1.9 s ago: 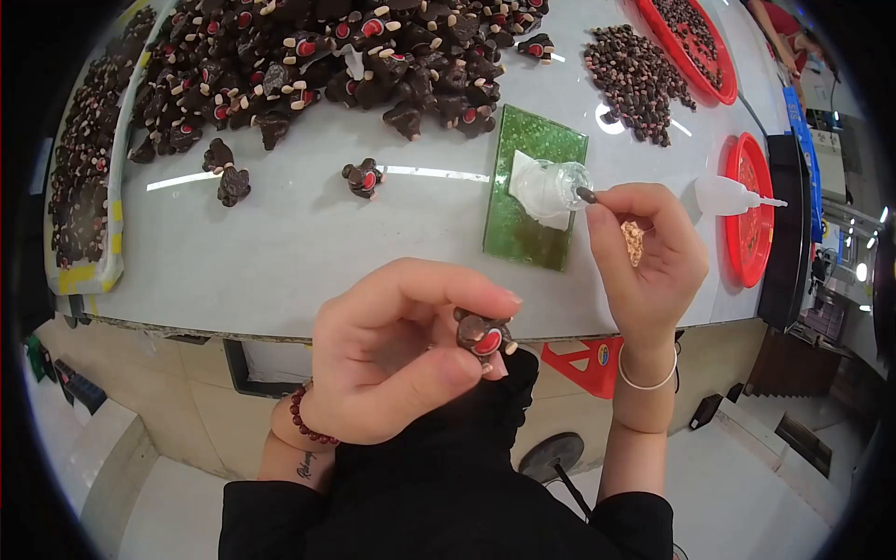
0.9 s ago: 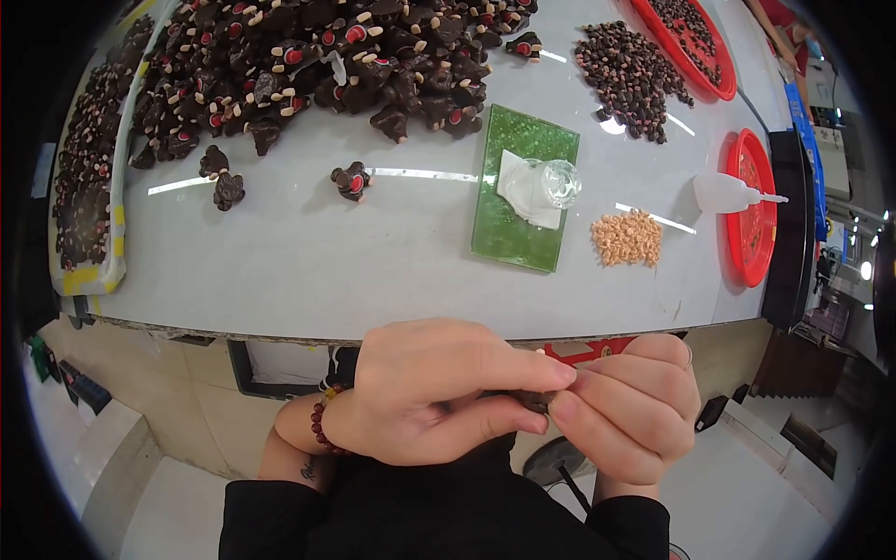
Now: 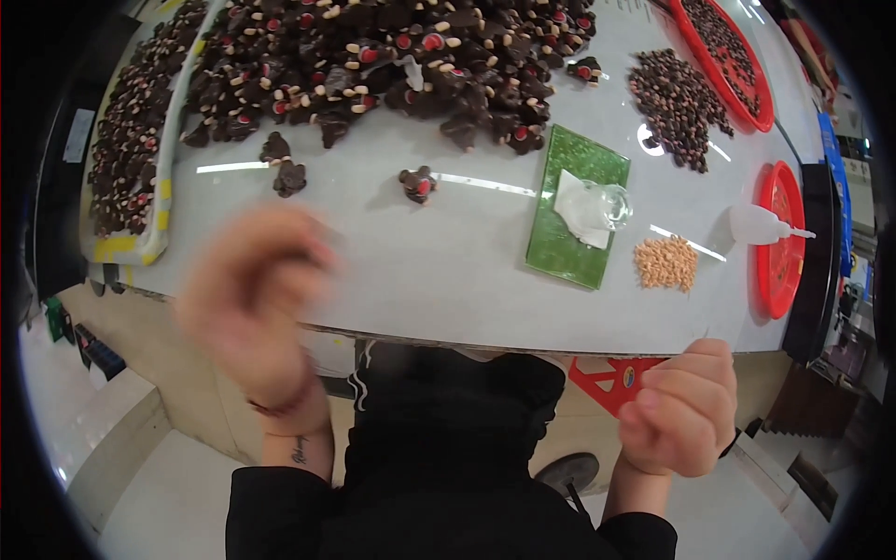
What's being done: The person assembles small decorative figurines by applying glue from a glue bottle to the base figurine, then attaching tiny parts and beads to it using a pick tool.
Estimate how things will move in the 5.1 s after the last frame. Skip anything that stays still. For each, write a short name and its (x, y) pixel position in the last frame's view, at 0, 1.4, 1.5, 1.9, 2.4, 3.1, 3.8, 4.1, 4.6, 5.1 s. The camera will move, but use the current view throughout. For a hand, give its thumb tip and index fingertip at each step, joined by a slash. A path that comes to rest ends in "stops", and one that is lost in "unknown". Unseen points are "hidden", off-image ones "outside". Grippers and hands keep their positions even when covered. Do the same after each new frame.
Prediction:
brown bear figurine: (417, 183) (462, 369) (460, 372) (455, 375) (490, 390) (464, 382) (514, 374) (539, 378) (553, 384) (538, 344)
tiny beige part: hidden hidden hidden hidden (658, 323) (630, 226) (573, 394) (571, 394) (577, 400) (567, 359)
left hand: (312, 258)/(300, 210) (442, 390)/(446, 323) (444, 391)/(448, 331) (441, 397)/(445, 341) (473, 407)/(493, 362) (451, 402)/(476, 357) (477, 359)/(536, 353) (500, 362)/(557, 355) (521, 365)/(569, 366) (508, 311)/(554, 320)
right hand: (616, 395)/(641, 402) (655, 291)/(665, 288) (655, 294)/(666, 289) (659, 293)/(666, 285) (652, 330)/(667, 321) (651, 227)/(657, 211) (556, 387)/(589, 379) (553, 378)/(582, 375) (563, 391)/(593, 370) (703, 173)/(701, 153)

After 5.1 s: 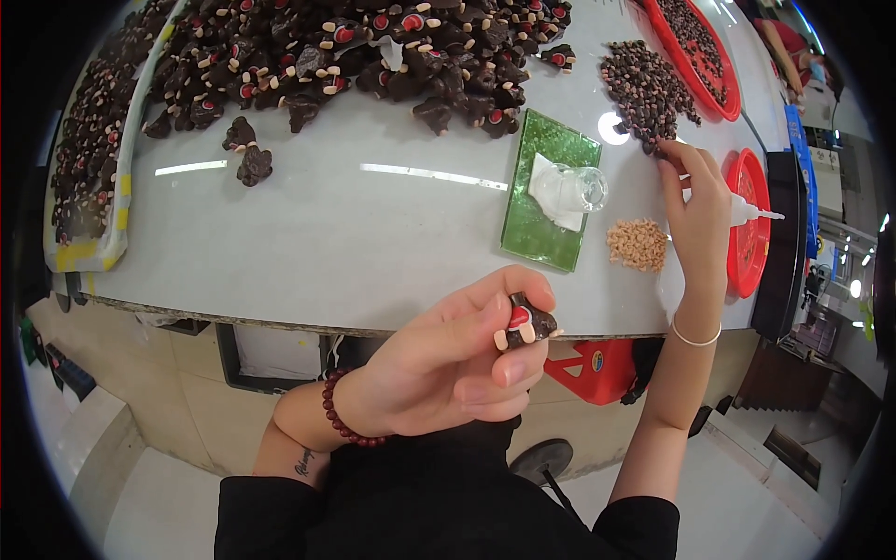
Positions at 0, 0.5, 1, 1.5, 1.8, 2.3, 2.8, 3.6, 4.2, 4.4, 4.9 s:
brown bear figurine: (526, 321) (524, 336) (563, 360) (557, 369) (549, 364) (553, 358) (524, 330) (550, 351) (560, 366) stops
small dark brown part: hidden (666, 175) hidden hidden hidden (576, 361) (602, 195) (592, 387) (574, 368) (573, 366) (580, 371)
left hand: (496, 289)/(542, 295) (491, 312)/(542, 313) (570, 371)/(581, 368) (586, 393)/(584, 375) (581, 390)/(573, 375) (564, 373)/(563, 337) (527, 354)/(533, 304) (537, 395)/(560, 315) (567, 385)/(576, 344) (569, 380)/(577, 342) (575, 408)/(584, 342)
right hand: (671, 162)/(670, 143) (678, 187)/(673, 168) (561, 379)/(577, 384) (575, 354)/(593, 338) (564, 374)/(590, 363) (584, 352)/(596, 340) (613, 213)/(621, 204) (580, 355)/(605, 377) (574, 355)/(584, 369) (571, 357)/(583, 365) (578, 360)/(586, 375)

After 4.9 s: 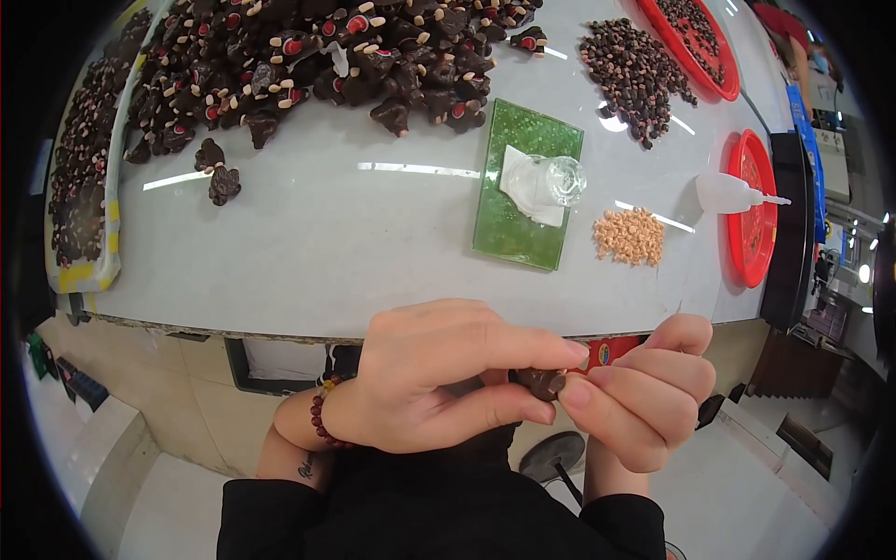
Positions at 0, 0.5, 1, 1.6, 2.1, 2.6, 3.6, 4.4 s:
brown bear figurine: (224, 185) (224, 185) (224, 185) (224, 185) (224, 185) (194, 218) (489, 423) (510, 370)
tiny beige part: hidden hidden hidden hidden hidden hidden (585, 207) (576, 374)
left hand: (551, 421)/(559, 352) (549, 429)/(558, 358) (542, 444)/(566, 342) (548, 441)/(558, 365) unknown
right hand: (557, 368)/(557, 388) (549, 373)/(554, 396) (552, 377)/(555, 398) (544, 382)/(549, 404) (558, 346)/(565, 360) (632, 294)/(640, 293) (612, 210)/(622, 193) (573, 370)/(575, 358)

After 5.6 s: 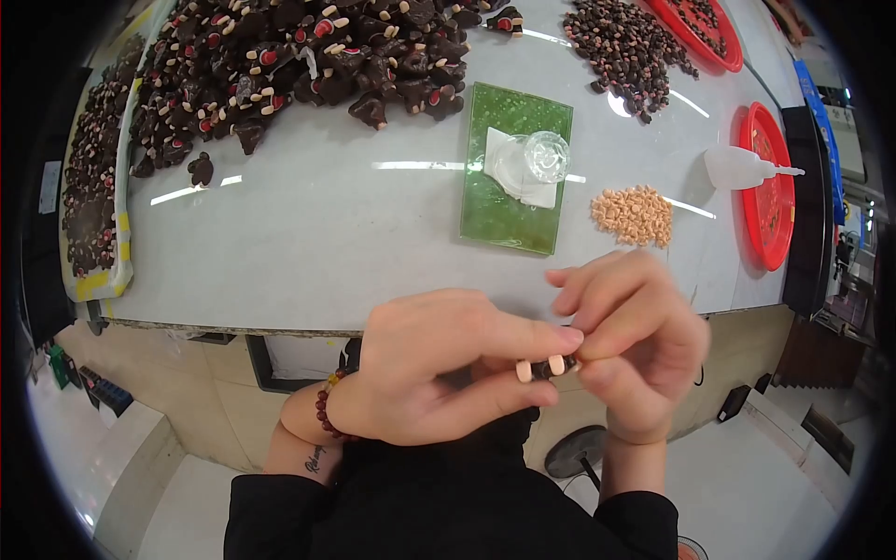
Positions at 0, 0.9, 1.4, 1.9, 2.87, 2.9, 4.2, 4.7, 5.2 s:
brown bear figurine: (546, 365) (532, 370) (525, 372) (530, 382) (507, 478) (507, 474) (548, 397) (563, 426) (567, 440)
small dark brown part: hidden hidden hidden (555, 386) (576, 168) (575, 168) hidden hidden hidden
left hand: (543, 397)/(550, 338) (463, 375)/(493, 366) (559, 401)/(544, 374) (550, 404)/(549, 381) (508, 475)/(535, 476) (508, 480)/(536, 472) (554, 413)/(568, 381) (569, 449)/(585, 405) (565, 472)/(592, 424)
right hand: (582, 355)/(602, 344) (630, 205)/(632, 184) (550, 367)/(562, 362) (563, 363)/(573, 357) (597, 187)/(603, 182) (597, 188)/(603, 183) (565, 382)/(562, 394) (557, 403)/(584, 432) (552, 427)/(587, 444)

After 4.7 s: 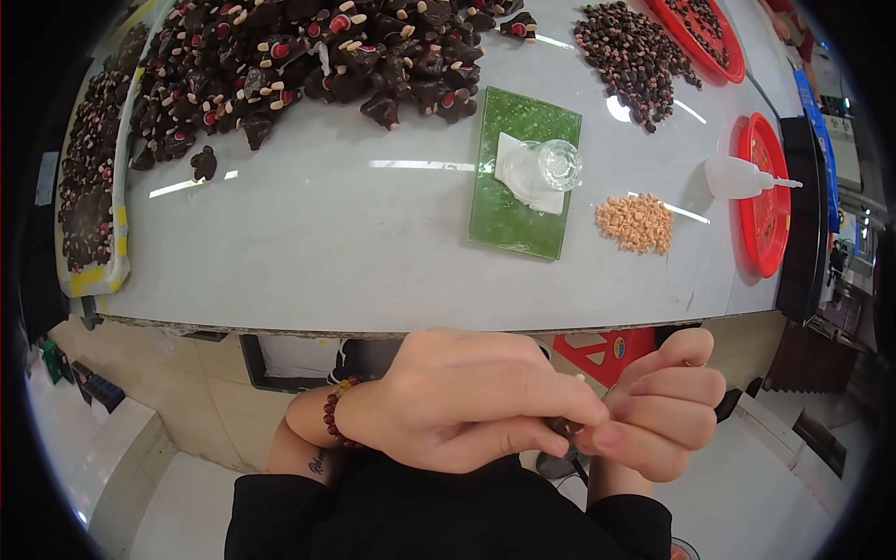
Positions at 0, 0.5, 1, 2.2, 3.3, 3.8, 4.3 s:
brown bear figurine: (564, 424) (568, 437) (436, 392) hidden hidden hidden hidden
brown bear figurine: (203, 164) (203, 164) (203, 164) hidden (460, 395) (459, 348) (489, 367)
tiny beige part: hidden hidden hidden (628, 256) (623, 261) (565, 370) (545, 390)
left hand: (571, 446)/(586, 404) (568, 468)/(593, 422) (450, 425)/(435, 368) (441, 481)/(481, 466) (475, 419)/(501, 438) (486, 373)/(498, 356) (528, 394)/(530, 374)
right hand: (558, 402)/(586, 429) (553, 425)/(589, 440) (577, 432)/(619, 422) (636, 269)/(645, 259) (632, 267)/(642, 261) (555, 352)/(569, 349) (518, 389)/(544, 375)

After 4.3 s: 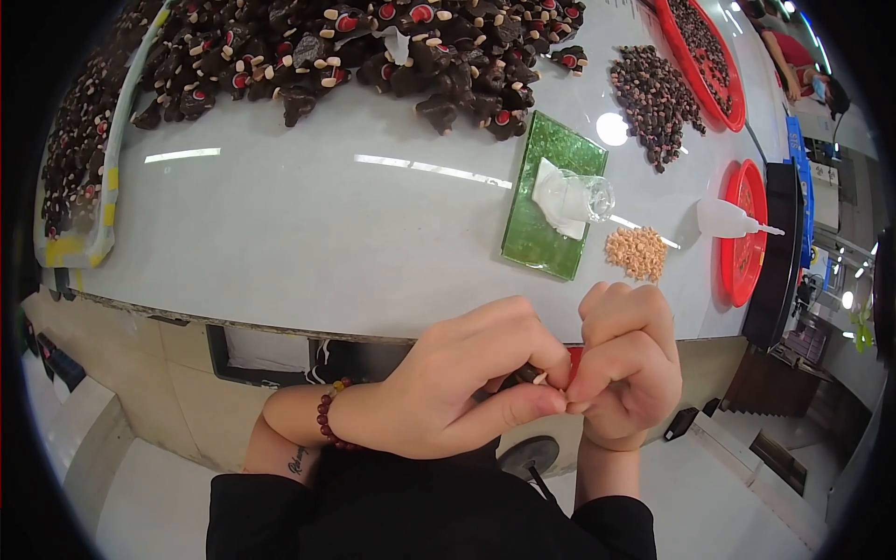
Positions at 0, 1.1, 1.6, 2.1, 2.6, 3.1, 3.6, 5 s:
brown bear figurine: (529, 377) (532, 388) (567, 384) (573, 392) (568, 390) (543, 366) (570, 379) (558, 356)
small dark brown part: hidden hidden hidden hidden hidden hidden (589, 395) (606, 209)
tiny beige part: (567, 398) hidden (592, 391) (593, 384) (578, 408) hidden hidden (576, 370)
left hand: (556, 401)/(559, 384) (535, 437)/(553, 371) (566, 434)/(574, 357) (570, 412)/(589, 369) (566, 421)/(578, 388) (544, 391)/(552, 376) (571, 406)/(570, 397) (545, 409)/(556, 328)
right hand: (539, 397)/(570, 384) (647, 359)/(644, 325) (589, 385)/(596, 384) (585, 385)/(599, 372) (686, 202)/(692, 189) (663, 240)/(672, 238) (567, 392)/(599, 386) (618, 224)/(624, 218)

